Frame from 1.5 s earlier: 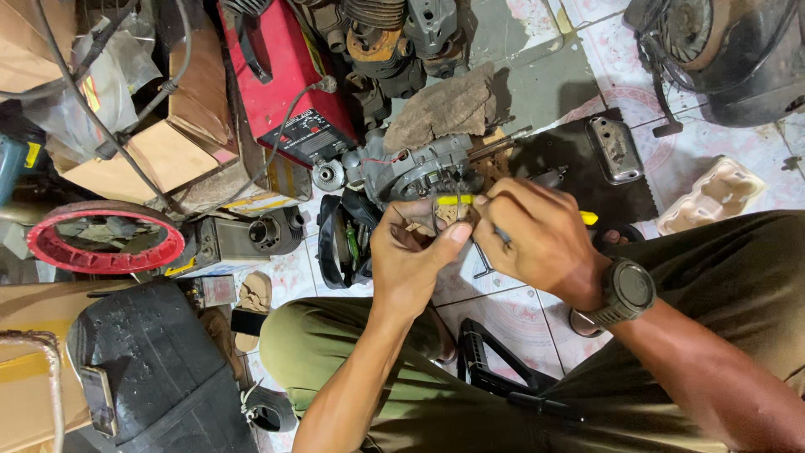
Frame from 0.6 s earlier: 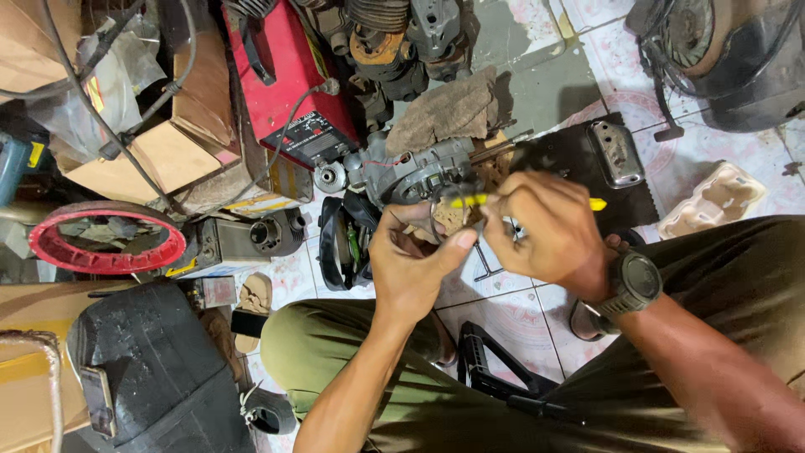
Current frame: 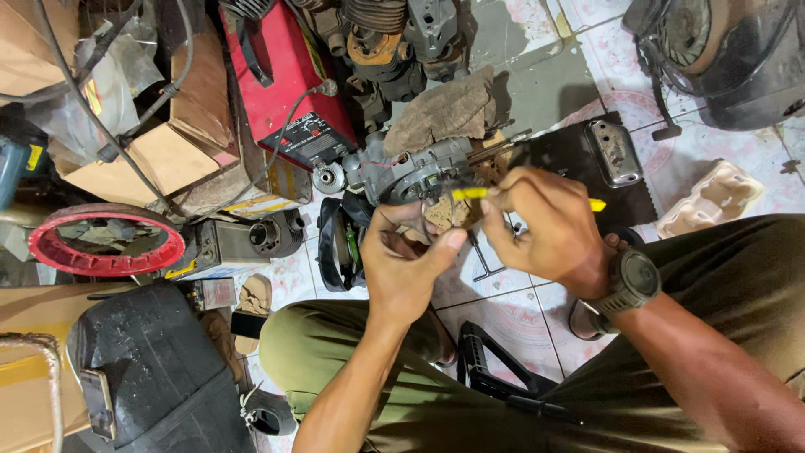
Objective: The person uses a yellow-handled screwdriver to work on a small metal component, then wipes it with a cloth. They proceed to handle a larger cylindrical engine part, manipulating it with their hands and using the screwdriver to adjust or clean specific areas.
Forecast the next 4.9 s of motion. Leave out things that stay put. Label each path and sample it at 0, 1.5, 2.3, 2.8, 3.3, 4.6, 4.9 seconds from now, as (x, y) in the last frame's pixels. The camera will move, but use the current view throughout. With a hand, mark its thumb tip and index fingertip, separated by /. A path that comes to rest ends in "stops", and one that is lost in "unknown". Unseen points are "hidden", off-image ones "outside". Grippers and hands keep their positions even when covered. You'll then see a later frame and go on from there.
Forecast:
yellow-handled screwdriver: (478, 194) (472, 196) (469, 204) (473, 195) (465, 205) (470, 195) (497, 161)
thin metal piston ring: (447, 211) (448, 211) (448, 214) (451, 214) (452, 217) (445, 208) (421, 206)
left hand: (458, 235)/(422, 211) (459, 237)/(425, 213) (464, 241)/(423, 213) (466, 245)/(428, 218) (463, 243)/(428, 216) (457, 235)/(422, 211) (432, 228)/(401, 203)
right hand: (488, 197)/(498, 212) (482, 197)/(492, 213) (482, 207)/(490, 220) (487, 200)/(495, 211) (478, 208)/(489, 224) (482, 201)/(493, 212) (508, 176)/(517, 176)

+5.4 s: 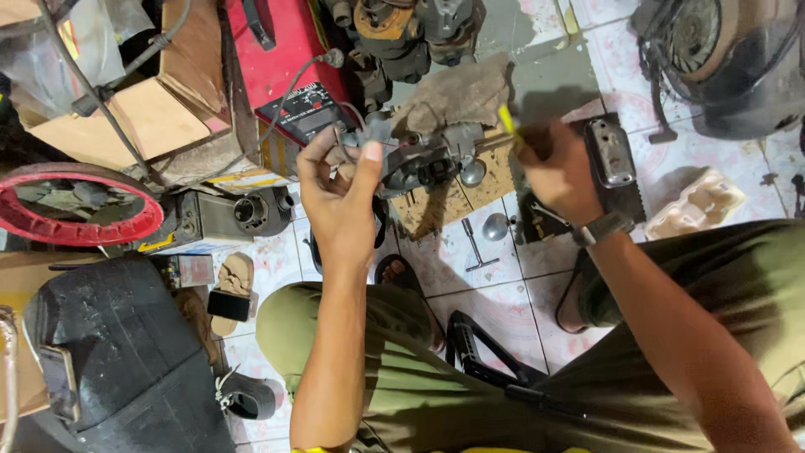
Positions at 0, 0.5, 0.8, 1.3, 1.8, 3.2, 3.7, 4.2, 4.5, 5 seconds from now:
yellow-handled screwdriver: (511, 126) (506, 193) (512, 215) (522, 260) stops
thin metal piston ring: (356, 130) (347, 136) (368, 140) (390, 135) (394, 136) (466, 178) (471, 180) (464, 191) (460, 187) (454, 183)
dirty brown cloth: (455, 97) (455, 97) (455, 97) (455, 97) (468, 90) (502, 185) (499, 164) (501, 173) (494, 183) (468, 195)
left hand: (369, 151)/(334, 137) (366, 156)/(331, 134) (391, 163)/(350, 137) (412, 161)/(371, 134) (416, 159)/(371, 128) (476, 197)/(441, 156) (455, 181)/(470, 166) (434, 191)/(456, 188) (427, 194)/(451, 192) (427, 168)/(446, 161)
right hand: (519, 148)/(526, 137) (514, 205)/(512, 203) (520, 237)/(529, 241) (536, 164)/(534, 162) (514, 65)/(528, 67) (502, 164)/(489, 153) (514, 165)/(503, 150) (510, 161)/(500, 146) (507, 174)/(499, 160) (477, 193)/(468, 181)

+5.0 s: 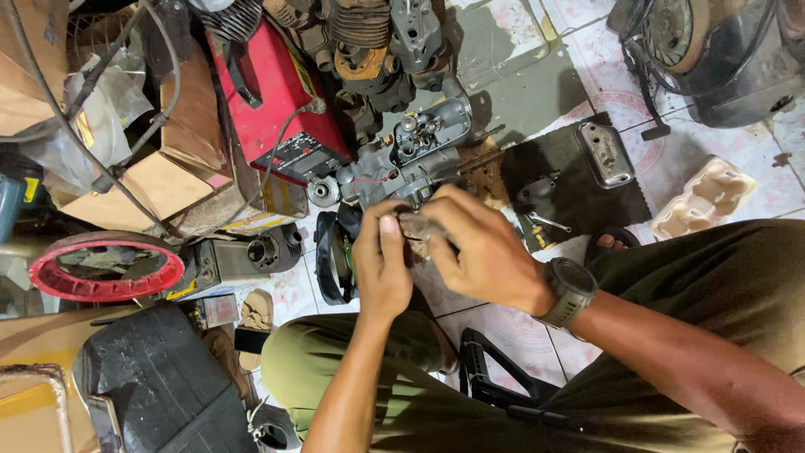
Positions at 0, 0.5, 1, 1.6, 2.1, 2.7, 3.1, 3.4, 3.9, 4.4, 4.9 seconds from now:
thin metal piston ring: (410, 224) hidden hidden hidden hidden hidden hidden hidden (406, 207) (383, 182) (380, 191)
dirty brown cloth: (425, 234) (409, 238) (378, 262) (385, 259) (365, 266) (385, 255) (401, 245) (438, 236) (520, 149) (441, 66) (429, 121)
left hand: (380, 216)/(404, 203) (377, 228)/(413, 246) (344, 233)/(386, 263) (354, 207)/(392, 185) (333, 225)/(373, 215) (372, 199)/(386, 204) (375, 214)/(374, 210) (360, 207)/(369, 204) (395, 196)/(402, 204) (367, 189)/(385, 197) (360, 199)/(383, 211)
right hand: (431, 232)/(420, 223) (430, 242)/(421, 229) (430, 229)/(421, 228) (431, 246)/(424, 235) (430, 235)/(410, 224) (435, 228)/(430, 224) (432, 233)/(430, 230) (489, 201)/(483, 197) (552, 125)/(545, 129) (513, 7)/(516, 7) (468, 130)/(467, 116)

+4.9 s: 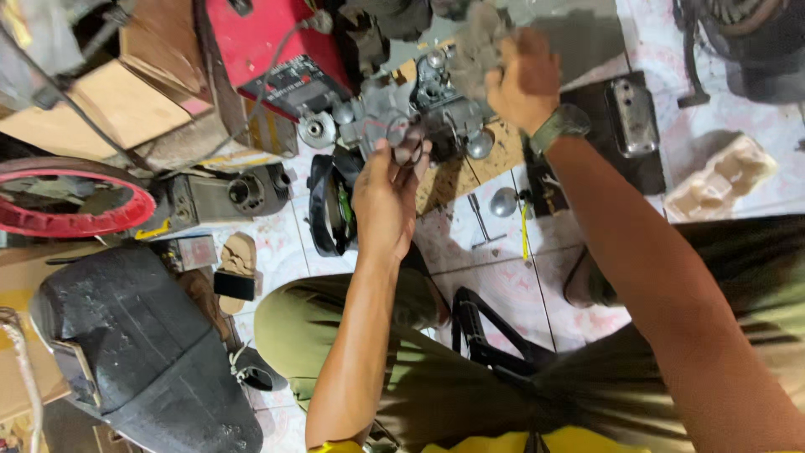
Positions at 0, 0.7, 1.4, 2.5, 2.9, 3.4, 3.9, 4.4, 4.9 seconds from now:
thin metal piston ring: (405, 138) (433, 168) (449, 159) (485, 186) (501, 172) (520, 155) (540, 138) (530, 127) (526, 129)
grey metal piston: (504, 201) (500, 195) (512, 191) (540, 212) (499, 192) (497, 209) (481, 206) (476, 203) (475, 198)
left hand: (380, 147)/(407, 164) (412, 158)/(435, 172) (428, 172)/(439, 149) (495, 213)/(494, 154) (490, 203)/(475, 153) (531, 228)/(476, 162) (435, 188)/(475, 181) (434, 174)/(493, 177) (463, 188)/(481, 165)
right hand: (500, 70)/(502, 52) (495, 210)/(495, 195) (503, 196)/(487, 127) (503, 233)/(525, 166) (527, 217)/(522, 164) (530, 211)/(516, 167) (564, 154)/(549, 150) (569, 149)/(559, 148) (569, 144)/(556, 133)

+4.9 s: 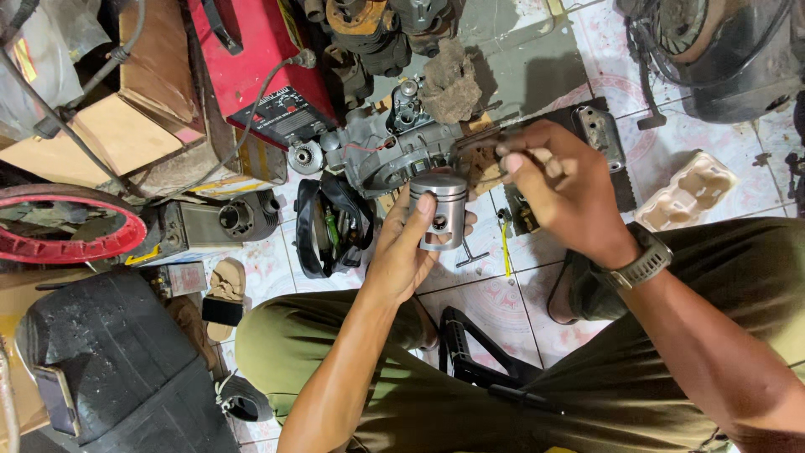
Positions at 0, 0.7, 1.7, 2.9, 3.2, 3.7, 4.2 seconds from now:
thin metal piston ring: (479, 148) (453, 195) (456, 195) (454, 206) stops
grey metal piston: (438, 210) (445, 217) (452, 224) (453, 236) stops
left hand: (427, 201)/(445, 183) (473, 232)/(426, 168) (414, 218)/(435, 179) (404, 205)/(438, 185) (401, 203)/(432, 190) (411, 206)/(432, 188) (424, 224)/(423, 193)
right hand: (516, 160)/(506, 151) (486, 209)/(478, 198) (496, 199)/(486, 197) (493, 217)/(485, 213) (493, 219)/(485, 218) (482, 224)/(479, 213) (474, 222)/(476, 209)

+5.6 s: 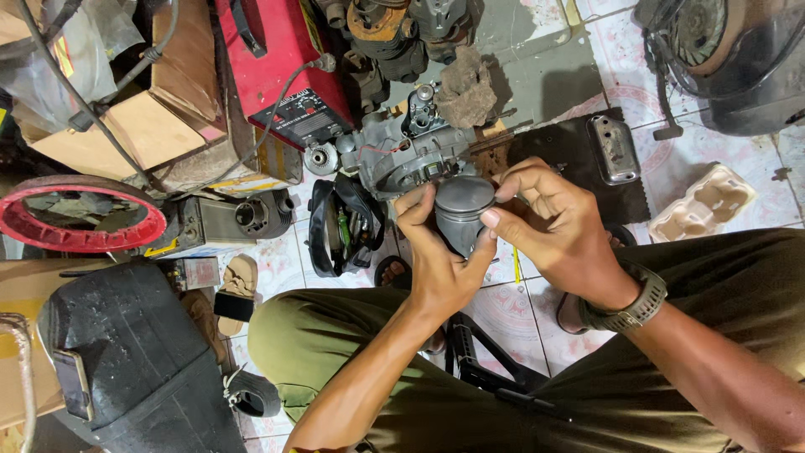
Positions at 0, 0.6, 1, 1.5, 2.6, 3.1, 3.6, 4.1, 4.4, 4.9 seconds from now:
thin metal piston ring: (465, 200) (464, 200) (458, 191) (456, 198) (462, 205) (467, 210) (477, 213) (482, 214) stops
grey metal piston: (464, 214) (464, 212) (458, 208) (454, 213) (459, 213) (466, 214) (476, 215) (479, 217) stops
left hand: (490, 230)/(432, 193) (486, 229)/(431, 198) (469, 219)/(424, 177) (451, 226)/(429, 173) (448, 227)/(431, 176) (457, 237)/(439, 177) (471, 239)/(449, 182) (471, 238)/(453, 186) stops
right hand: (493, 215)/(502, 199) (484, 222)/(499, 205) (485, 229)/(493, 202) (493, 218)/(502, 184) (491, 224)/(492, 184) (478, 246)/(489, 173) (489, 245)/(492, 173) (492, 248)/(490, 181) (495, 250)/(492, 182) (501, 249)/(493, 181)

